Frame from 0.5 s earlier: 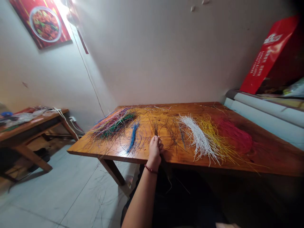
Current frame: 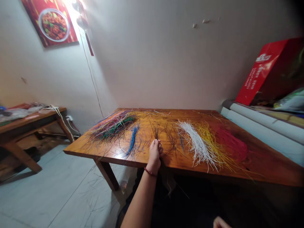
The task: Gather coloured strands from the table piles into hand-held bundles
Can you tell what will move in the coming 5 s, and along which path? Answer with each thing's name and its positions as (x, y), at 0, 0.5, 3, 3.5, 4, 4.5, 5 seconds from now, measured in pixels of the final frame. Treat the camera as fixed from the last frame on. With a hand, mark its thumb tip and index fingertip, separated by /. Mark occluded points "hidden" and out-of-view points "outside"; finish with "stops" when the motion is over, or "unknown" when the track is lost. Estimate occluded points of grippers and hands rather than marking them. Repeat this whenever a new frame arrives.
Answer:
bundle of dark brown strands: (156, 136) (157, 134) (164, 136) stops
left hand: (159, 139)/(160, 143) (161, 139)/(160, 144) (166, 140)/(165, 142) (164, 139)/(162, 144) (162, 139)/(160, 144) (164, 139)/(162, 144) (165, 140)/(163, 144)

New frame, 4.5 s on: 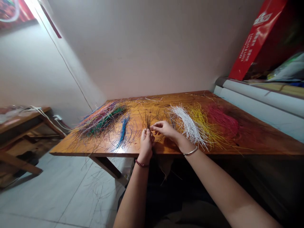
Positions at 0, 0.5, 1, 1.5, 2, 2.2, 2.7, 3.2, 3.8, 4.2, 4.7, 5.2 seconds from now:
right hand: (151, 128)/(150, 130) (153, 123)/(153, 125) (153, 126)/(152, 127) (154, 124)/(153, 124) (155, 123)/(153, 124) (157, 120)/(156, 121) (156, 121)/(154, 120) (153, 125)/(152, 125) (152, 126)/(151, 127) (154, 122)/(154, 123) (153, 124)/(152, 125) (166, 113)/(165, 115)

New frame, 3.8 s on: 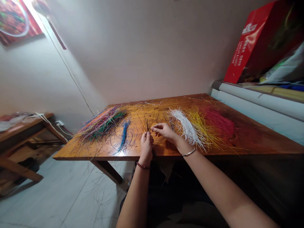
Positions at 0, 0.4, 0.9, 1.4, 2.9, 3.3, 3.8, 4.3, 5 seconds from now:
right hand: (152, 129)/(151, 130) (154, 125)/(154, 126) (153, 128)/(152, 129) (164, 117)/(164, 118) (155, 127)/(152, 125) (156, 125)/(151, 123) (158, 124)/(154, 120) (168, 122)/(171, 114) (145, 127)/(148, 130)

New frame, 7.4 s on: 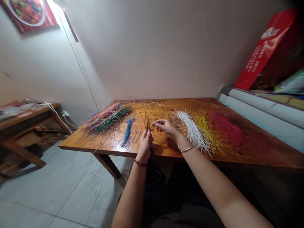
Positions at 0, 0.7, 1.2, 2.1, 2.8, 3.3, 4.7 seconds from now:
right hand: (153, 125)/(152, 125) (169, 116)/(167, 117) (164, 122)/(165, 123) (171, 111)/(171, 112) (155, 133)/(149, 129) (157, 123)/(153, 121) (156, 122)/(155, 123)

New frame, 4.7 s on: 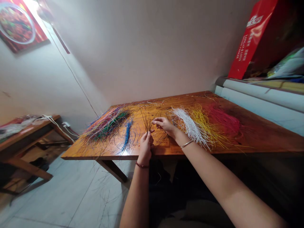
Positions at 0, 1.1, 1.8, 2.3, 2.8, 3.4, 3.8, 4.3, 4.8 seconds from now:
left hand: (152, 132)/(154, 131) (152, 132)/(156, 131) (152, 132)/(156, 132) (153, 132)/(155, 134) (149, 131)/(153, 132) (149, 131)/(149, 133) (147, 131)/(146, 135) (150, 132)/(149, 134) (152, 131)/(151, 136)
right hand: (153, 122)/(153, 123) (162, 113)/(162, 115) (154, 121)/(153, 122) (151, 128)/(152, 131) (150, 127)/(151, 130) stops

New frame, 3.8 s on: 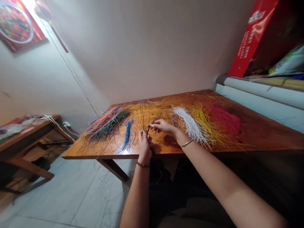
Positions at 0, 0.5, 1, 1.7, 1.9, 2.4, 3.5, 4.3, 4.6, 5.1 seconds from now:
bundle of dark brown strands: (147, 129) (149, 128) (151, 127) (154, 127) (153, 129) (152, 127) (148, 128) stops
left hand: (147, 130)/(146, 134) (150, 131)/(148, 133) (152, 131)/(151, 135) (155, 131)/(155, 135) (150, 131)/(155, 132) (152, 131)/(155, 134) (148, 131)/(151, 132) stops

